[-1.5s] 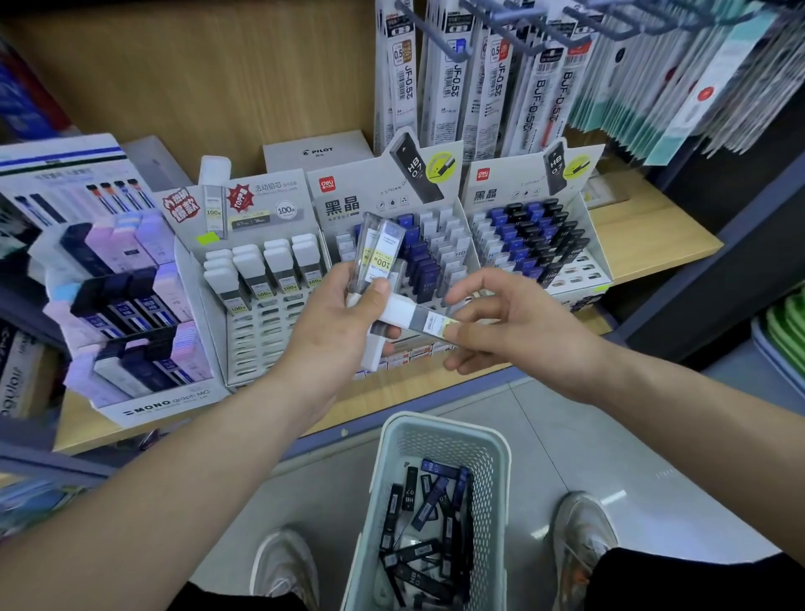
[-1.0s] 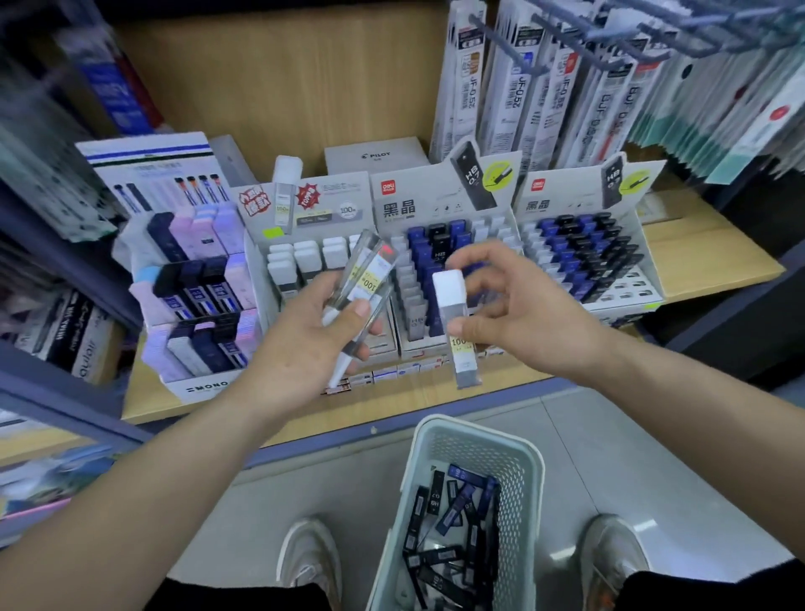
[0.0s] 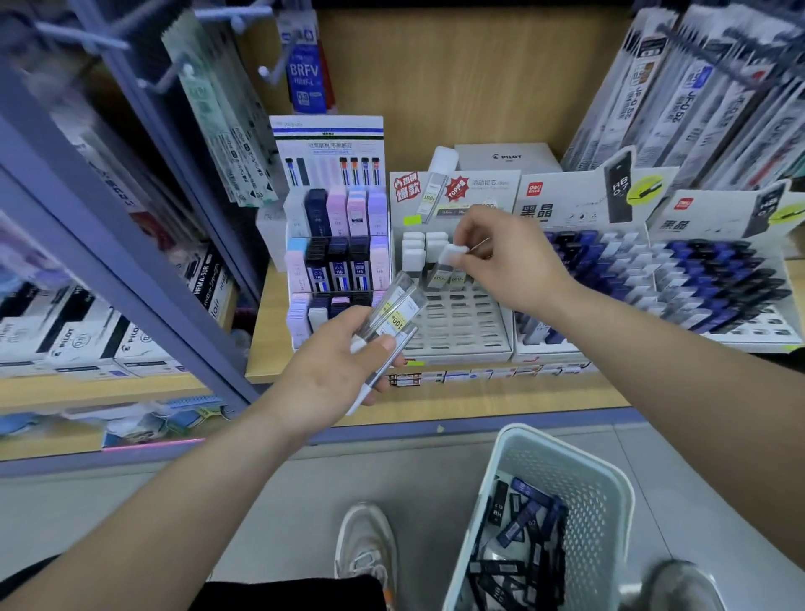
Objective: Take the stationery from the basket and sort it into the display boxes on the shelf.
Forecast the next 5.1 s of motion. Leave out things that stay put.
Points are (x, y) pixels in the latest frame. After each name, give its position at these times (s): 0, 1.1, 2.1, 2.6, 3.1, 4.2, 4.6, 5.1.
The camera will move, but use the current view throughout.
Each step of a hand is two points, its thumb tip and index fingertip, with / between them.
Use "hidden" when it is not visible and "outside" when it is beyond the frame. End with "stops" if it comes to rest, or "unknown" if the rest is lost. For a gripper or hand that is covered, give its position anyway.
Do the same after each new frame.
white-capped clear lead case: (443, 266) hidden (468, 263) stops
white-capped clear lead case: (396, 316) (392, 303) (449, 322) (495, 295) (473, 261) (489, 257) (496, 256) (496, 256)
white-capped clear lead case: (384, 307) (378, 295) (415, 285) (404, 294) (403, 294) (417, 307) (466, 312) (476, 328)
white-capped clear lead case: (381, 365) (380, 353) (403, 358) (403, 335) (404, 330) (422, 337) (423, 329) (440, 320)
left hand: (390, 332)/(400, 324) (387, 317)/(398, 307) (432, 309)/(433, 303) (422, 326)/(419, 305) (424, 331)/(421, 311) (439, 349)/(430, 318) (437, 304)/(436, 298) (444, 312)/(446, 298)
right hand: (452, 257)/(462, 249) (447, 251)/(440, 247) (471, 333)/(483, 317) (489, 293)/(496, 247) (477, 255)/(487, 239) (431, 287)/(421, 276) (478, 332)/(469, 283) (466, 341)/(456, 267)

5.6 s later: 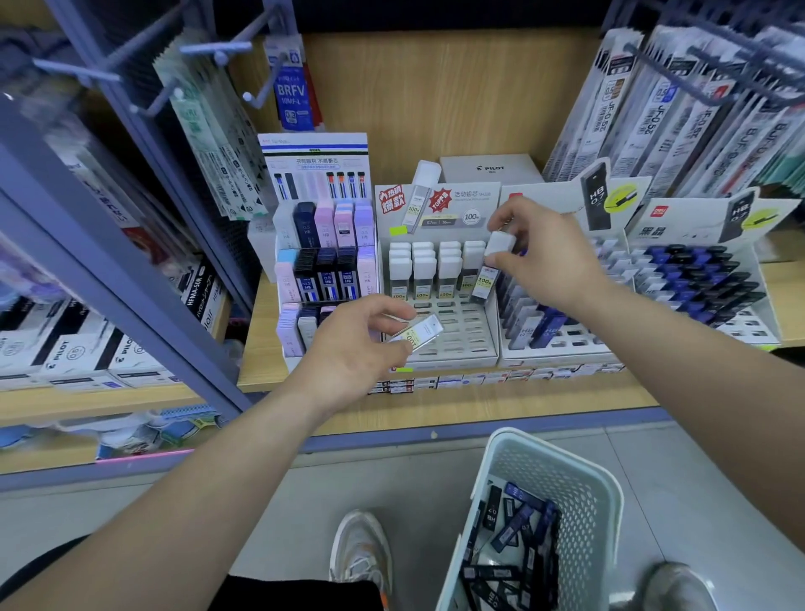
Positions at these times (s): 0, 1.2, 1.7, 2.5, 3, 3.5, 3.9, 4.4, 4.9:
white-capped clear lead case: (491, 267) (473, 275) stops
white-capped clear lead case: (414, 336) (409, 332) (403, 324) (422, 277) (410, 280) (405, 284) (423, 275) stops
pale green plastic basket: (532, 532) (532, 532) (532, 532) (532, 532) (532, 532) (532, 532) (532, 532) (532, 532) (530, 563)
left hand: (408, 345)/(417, 313) (401, 338)/(404, 316) (402, 330)/(396, 302) (357, 309)/(356, 286) (351, 331)/(350, 301) (351, 329)/(351, 300) (356, 317)/(359, 294) (508, 504)/(510, 475) (538, 533)/(515, 489)
right hand: (485, 257)/(491, 231) (481, 261)/(480, 254) (418, 320)/(403, 310) (418, 260)/(412, 250) (410, 269)/(407, 262) (405, 273)/(399, 266) (418, 283)/(419, 265) (619, 481)/(623, 467) (603, 523)/(622, 488)

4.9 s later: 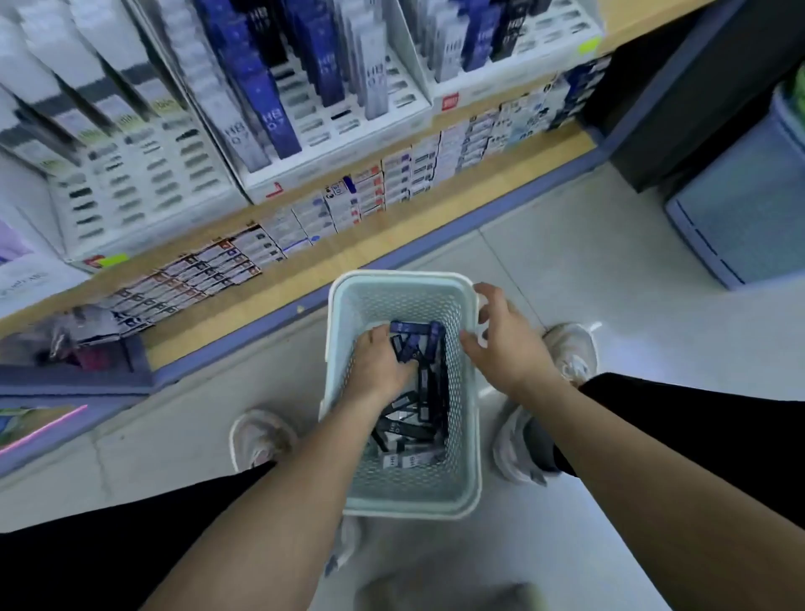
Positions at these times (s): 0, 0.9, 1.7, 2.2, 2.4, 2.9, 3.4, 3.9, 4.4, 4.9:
blue lead case: hidden hidden hidden hidden hidden hidden (425, 359) (405, 345) (466, 284) (433, 254)
blue lead case: hidden hidden hidden hidden hidden hidden (409, 329) (367, 286) (330, 260) (307, 201)
translucent grey lead case: hidden hidden hidden hidden hidden hidden hidden (386, 400) (367, 368) (351, 318)
black lead case: hidden hidden hidden hidden hidden hidden hidden (353, 472) (338, 436) (325, 382)
black lead case: hidden hidden hidden hidden hidden hidden hidden hidden (359, 305) (340, 248)
black lead case: hidden hidden hidden hidden hidden hidden hidden (330, 463) (319, 438) (304, 384)
left hand: (418, 360)/(391, 328) (426, 358)/(403, 341) (449, 361)/(428, 344) (457, 377)/(448, 360) (459, 381)/(454, 364) (445, 372)/(437, 359) (436, 350)/(429, 339) (431, 348)/(431, 300) (392, 305)/(389, 267) (369, 249)/(368, 210)
right hand: (461, 329)/(475, 287) (460, 332)/(477, 298) (466, 334)/(478, 301) (473, 337)/(484, 303) (474, 335)/(487, 302) (475, 335)/(486, 304) (477, 321)/(496, 284) (404, 312)/(427, 317) (437, 265)/(422, 276) (425, 212)/(419, 192)

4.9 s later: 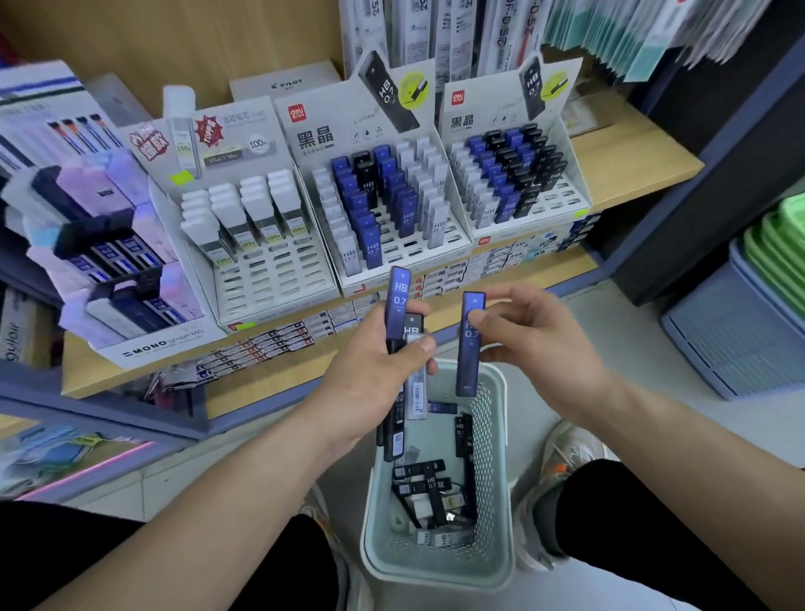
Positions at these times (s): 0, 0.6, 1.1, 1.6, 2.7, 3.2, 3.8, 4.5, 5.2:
blue lead case: (470, 343) (419, 200) (414, 217) (409, 224) (409, 224) (409, 224) (409, 224) (409, 224) hidden
blue lead case: (398, 304) (324, 255) (328, 247) (324, 253) (414, 227) (485, 165) (564, 154) (534, 162) hidden
translucent grey lead case: (416, 380) (352, 335) (353, 322) (351, 329) (351, 325) (373, 311) (484, 259) (471, 259) (450, 237)
black lead case: (395, 423) (331, 382) (334, 367) (332, 373) (332, 370) (353, 353) (465, 294) (452, 293) (435, 275)
black lead case: (414, 334) (345, 287) (346, 277) (343, 283) (344, 283) (369, 267) (482, 222) (469, 219) (441, 196)
black lead case: (381, 423) (316, 385) (320, 369) (318, 375) (319, 371) (340, 354) (454, 294) (442, 293) (422, 276)
left hand: (433, 337)/(435, 312) (367, 289)/(369, 265) (368, 277)/(368, 254) (365, 283)/(364, 259) (366, 283)/(367, 256) (388, 265)/(389, 242) (500, 222)/(508, 200) (488, 215)/(492, 196) (458, 196)/(462, 173)
right hand: (470, 316)/(467, 304) (424, 182)/(426, 173) (419, 201)/(418, 193) (408, 207)/(407, 198) (417, 226)/(414, 216) (490, 144)/(490, 131) (576, 136)/(576, 128) (541, 145)/(530, 142) (516, 155)/(513, 152)

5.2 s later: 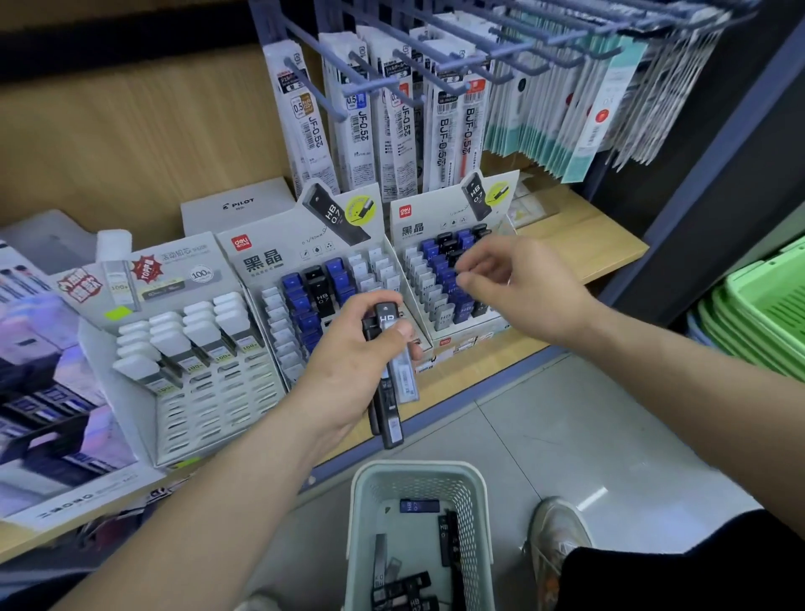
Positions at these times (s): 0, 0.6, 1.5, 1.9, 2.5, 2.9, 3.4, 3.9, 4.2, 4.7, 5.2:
translucent grey lead case: (401, 364) (380, 375) (415, 376) (471, 368) (516, 222) (501, 232) (498, 228) hidden hidden hidden hidden
black lead case: (387, 408) (364, 446) (367, 446) (398, 432) (406, 396) (402, 392) (399, 393) (396, 375) (381, 397) (400, 358) (427, 330)
black lead case: (389, 322) (352, 353) (371, 358) (407, 350) (419, 319) (413, 313) (409, 313) (393, 297) (352, 309) (331, 338) (347, 338)
black lead case: (374, 411) (337, 456) (336, 460) (369, 443) (379, 407) (376, 403) (373, 404) (371, 385) (354, 411) (298, 445) (317, 442)
left hand: (406, 322)/(408, 298) (374, 341)/(375, 322) (395, 352)/(397, 332) (430, 343)/(429, 324) (439, 311)/(444, 296) (431, 308)/(437, 292) (427, 308)/(430, 291) (409, 290)/(413, 273) (378, 288)/(381, 279) (375, 316)/(362, 310) (406, 329)/(381, 322)
right hand: (462, 275)/(459, 271) (393, 400)/(394, 377) (407, 401)/(398, 332) (472, 348)/(484, 331) (527, 215)/(532, 212) (510, 220)/(505, 219) (507, 219)/(494, 219) (489, 218)/(488, 216) (376, 393)/(398, 364) (418, 360)/(409, 350) (425, 317)/(433, 314)

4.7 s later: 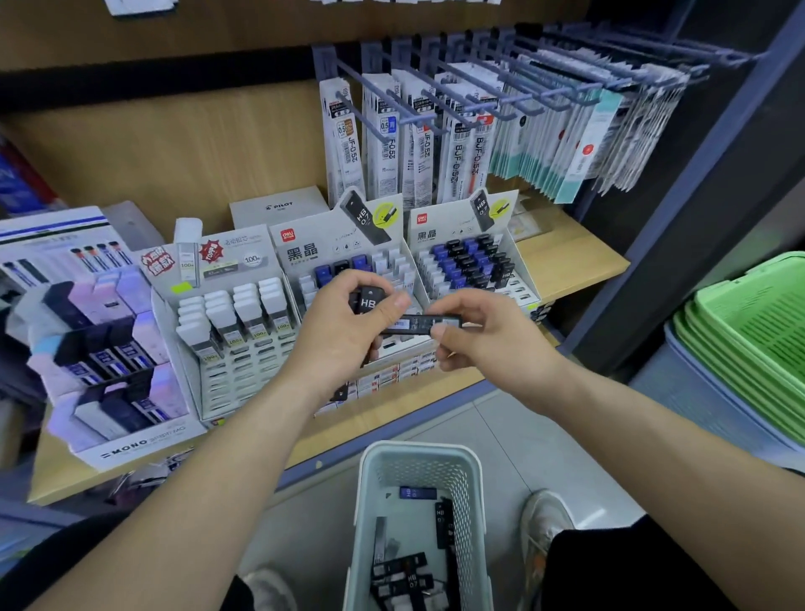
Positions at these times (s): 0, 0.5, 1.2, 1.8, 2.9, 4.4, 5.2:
black lead case: (421, 325) (443, 305) (414, 298) (355, 285) hidden hidden hidden
black lead case: (369, 306) (380, 309) (348, 329) (270, 348) (302, 345) (515, 280) hidden
black lead case: (340, 388) (353, 389) (321, 407) (243, 433) (279, 409) (427, 353) (390, 322)
left hand: (404, 290)/(393, 287) (428, 302)/(406, 299) (385, 329)/(376, 317) (302, 344)/(294, 338) (337, 337)/(320, 311) (460, 322)/(460, 312) (408, 271)/(408, 265)
right hand: (435, 329)/(429, 320) (442, 295)/(448, 293) (435, 282)/(438, 265) (360, 283)/(353, 276) (305, 312)/(306, 314) (528, 273)/(520, 270) (395, 341)/(411, 326)

